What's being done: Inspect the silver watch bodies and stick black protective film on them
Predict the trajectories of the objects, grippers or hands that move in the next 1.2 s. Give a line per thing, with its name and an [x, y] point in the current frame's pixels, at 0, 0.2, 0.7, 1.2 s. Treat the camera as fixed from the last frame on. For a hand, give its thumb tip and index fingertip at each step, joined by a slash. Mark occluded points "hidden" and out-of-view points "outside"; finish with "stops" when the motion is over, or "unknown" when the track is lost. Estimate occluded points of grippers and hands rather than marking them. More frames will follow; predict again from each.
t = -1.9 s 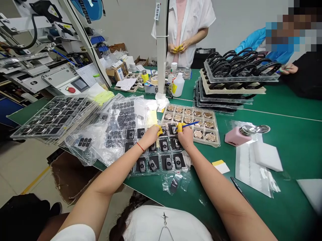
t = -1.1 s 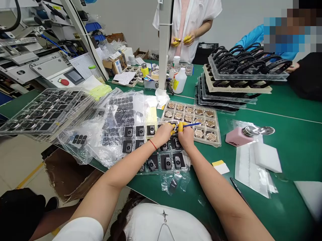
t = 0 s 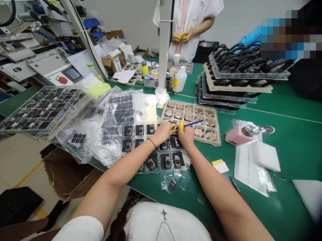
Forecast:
blue plastic stick: [192, 124] [191, 124] [197, 125] [202, 123]
left hand: [175, 131]/[173, 128] [175, 131]/[173, 129] [177, 127]/[175, 126] [166, 122]/[167, 121]
right hand: [180, 124]/[178, 130] [179, 124]/[178, 131] [182, 126]/[178, 128] [187, 123]/[182, 124]

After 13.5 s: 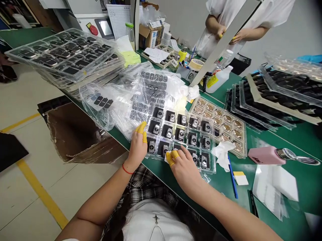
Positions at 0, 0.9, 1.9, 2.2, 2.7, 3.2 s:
small white wiping cloth: [169, 158] [164, 131] [187, 141] [191, 140] [207, 147] [211, 134]
right hand: [170, 160]/[169, 162] [166, 135]/[164, 135] [195, 146]/[190, 145] [199, 147]/[195, 148] [214, 155]/[210, 156] [217, 137]/[212, 137]

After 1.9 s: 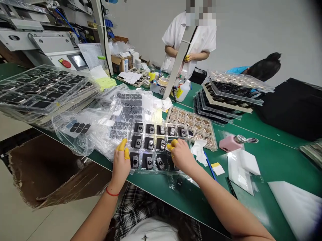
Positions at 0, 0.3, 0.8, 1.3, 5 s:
small white wiping cloth: [169, 147] [173, 146] [187, 149] [187, 136] [213, 184]
left hand: [126, 149]/[127, 139] [126, 149]/[126, 139] [126, 149]/[126, 139] [127, 148]/[127, 139] [133, 172]/[131, 170]
right hand: [174, 150]/[171, 150] [178, 151]/[176, 152] [192, 154]/[189, 156] [190, 138]/[187, 139] [236, 203]/[237, 203]

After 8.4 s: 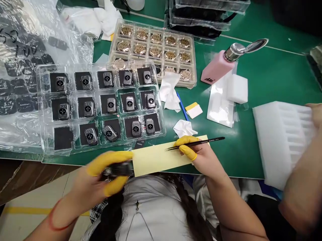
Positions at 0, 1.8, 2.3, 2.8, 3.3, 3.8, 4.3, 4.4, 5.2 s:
black tweezers: [196, 143] [190, 144] [198, 139] [206, 135] [215, 140] [227, 146] [214, 151] [213, 144] [195, 141]
yellow backing sheet: [169, 156] [168, 164] [170, 164] [171, 165] [170, 162] [171, 177] [173, 166] [173, 162] [171, 156]
silver watch body: [121, 169] [137, 160] [52, 181] [27, 132] [57, 139] [99, 148] [138, 157] [144, 153] [150, 152]
left hand: [123, 169]/[127, 156] [144, 165]/[145, 147] [4, 192]/[14, 174] [28, 132]/[19, 121] [57, 139]/[53, 133] unknown
right hand: [178, 145]/[177, 149] [178, 148]/[178, 146] [48, 188]/[36, 186] [186, 134]/[186, 131] [174, 122]/[170, 118] [245, 134]/[208, 139] [212, 160]/[195, 149] [201, 149]/[194, 144] [180, 146]/[177, 147]

